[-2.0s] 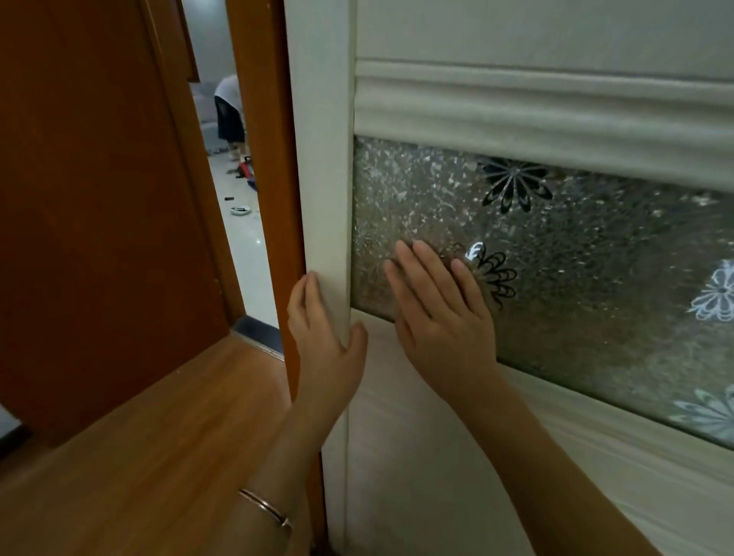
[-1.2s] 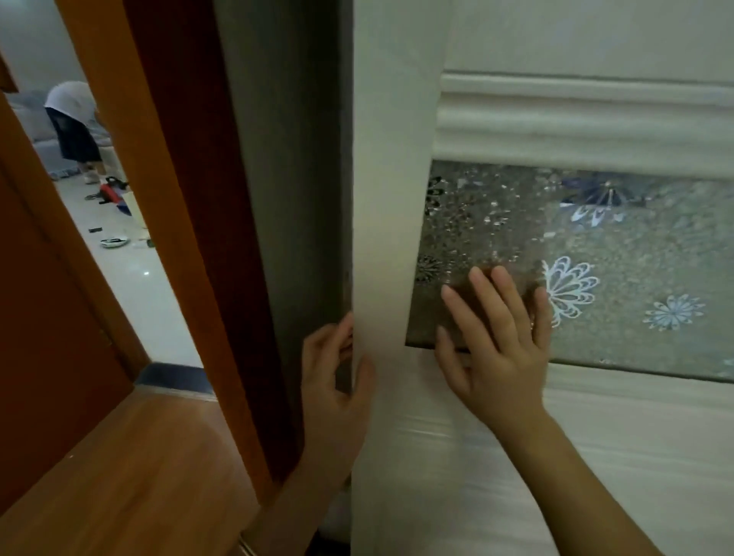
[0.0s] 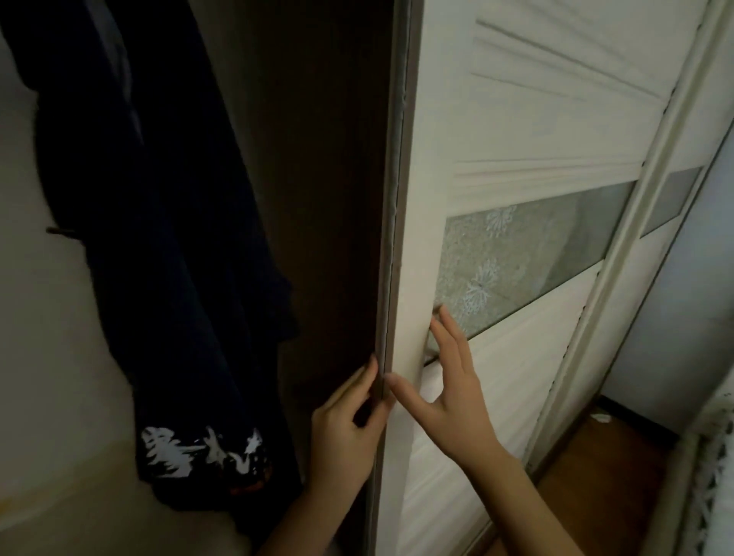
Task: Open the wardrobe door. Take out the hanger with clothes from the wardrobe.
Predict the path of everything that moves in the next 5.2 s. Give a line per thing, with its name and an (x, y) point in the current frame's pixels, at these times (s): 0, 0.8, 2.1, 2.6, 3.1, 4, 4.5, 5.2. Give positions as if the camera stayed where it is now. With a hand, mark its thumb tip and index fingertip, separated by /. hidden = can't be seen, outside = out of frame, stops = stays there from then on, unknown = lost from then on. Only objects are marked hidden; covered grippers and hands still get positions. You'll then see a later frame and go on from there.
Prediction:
white sliding wardrobe door: (516, 269) (551, 256) hidden hidden hidden hidden hidden hidden
grey and navy T-shirts on hangers: (172, 298) (172, 298) (114, 164) (134, 133) outside outside hidden hidden
left hand: (399, 402)/(371, 350) (452, 362)/(435, 326) outside outside outside unknown
right hand: (387, 377)/(423, 308) (440, 335)/(473, 286) outside outside outside unknown

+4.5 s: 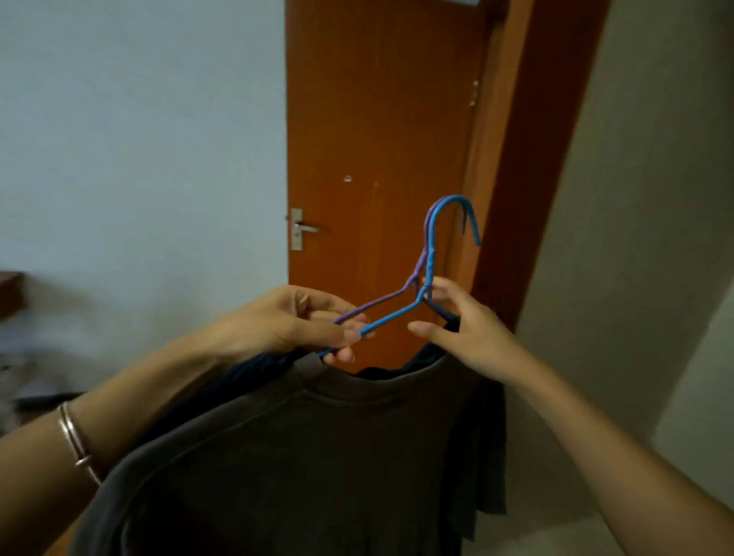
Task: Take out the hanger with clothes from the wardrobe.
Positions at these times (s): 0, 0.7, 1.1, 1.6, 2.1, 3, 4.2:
grey and navy T-shirts on hangers: (310, 464) (266, 352) (249, 316) (199, 273) (42, 280) outside hidden
left hand: (358, 344)/(375, 335) (225, 242)/(222, 242) (214, 227)/(208, 224) (149, 204)/(141, 201) outside outside unknown
right hand: (406, 323)/(412, 285) (263, 240)/(273, 242) (251, 225)/(252, 226) (183, 197)/(182, 201) (8, 211)/(16, 225) outside unknown

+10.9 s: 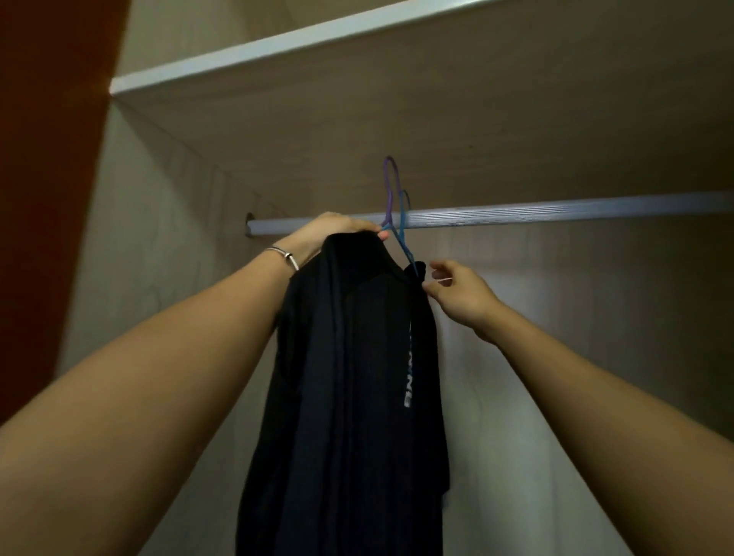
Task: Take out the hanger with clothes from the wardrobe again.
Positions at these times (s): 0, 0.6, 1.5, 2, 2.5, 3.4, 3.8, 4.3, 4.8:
black Li-Ning T-shirt on blue hanger: (344, 401) (328, 381) outside hidden hidden hidden hidden hidden hidden
right hand: (426, 278)/(430, 258) (385, 242)/(384, 244) (212, 406)/(202, 411) unknown

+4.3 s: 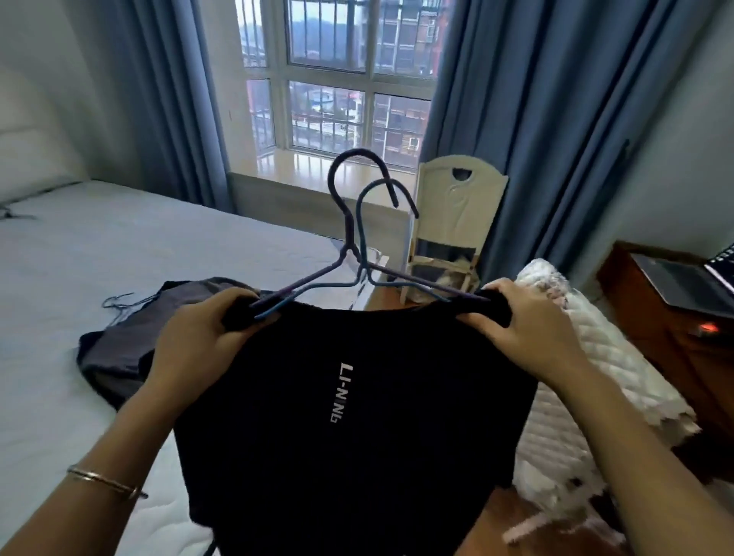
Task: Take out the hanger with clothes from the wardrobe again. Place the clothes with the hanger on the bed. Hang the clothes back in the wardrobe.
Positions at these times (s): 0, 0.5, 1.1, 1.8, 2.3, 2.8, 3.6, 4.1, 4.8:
black Li-Ning T-shirt on blue hanger: (350, 430) (238, 335) outside (15, 416) (54, 447) (38, 462) (25, 429) outside outside
black long-sleeved garment on purple hanger: hidden hidden hidden (167, 362) (115, 361) stops
left hand: (276, 319)/(270, 301) (72, 263)/(44, 271) outside outside (2, 451)/outside (12, 461)/outside outside outside unknown
right hand: (458, 313)/(475, 292) (251, 195)/(255, 182) outside (1, 318)/(19, 309) (68, 402)/(66, 394) (13, 377)/(19, 369) outside outside outside

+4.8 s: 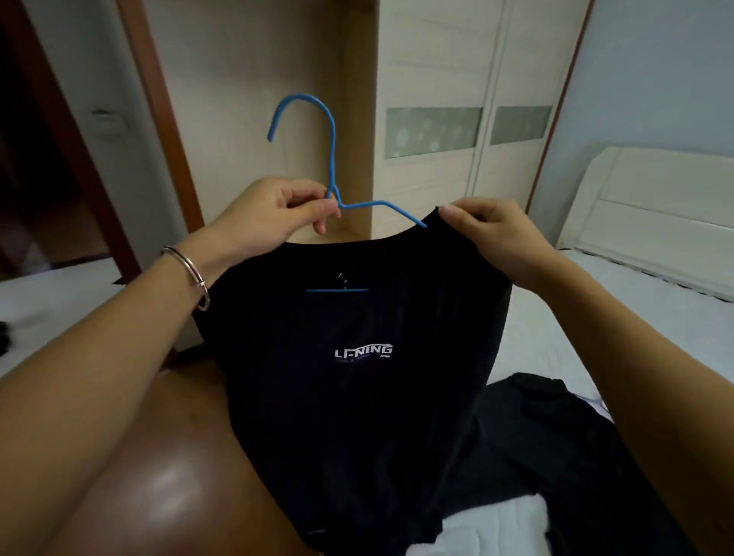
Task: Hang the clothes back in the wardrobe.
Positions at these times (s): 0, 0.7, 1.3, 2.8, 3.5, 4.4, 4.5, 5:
black Li-Ning T-shirt on blue hanger: (356, 384) (139, 338) (209, 273) (266, 124) (215, 84) (194, 116) stops
left hand: (337, 199)/(335, 222) (95, 193)/(111, 184) (178, 189)/(187, 194) (258, 80)/(255, 71) (193, 18)/(195, 21) (180, 45)/(175, 40) (188, 68)/(182, 62) (209, 168)/(212, 170)
right hand: (437, 205)/(425, 222) (217, 196)/(221, 204) (268, 207)/(273, 211) (277, 69)/(273, 74) (191, 4)/(190, 6) (168, 15)/(168, 26) (175, 27)/(172, 33) (212, 149)/(211, 151)

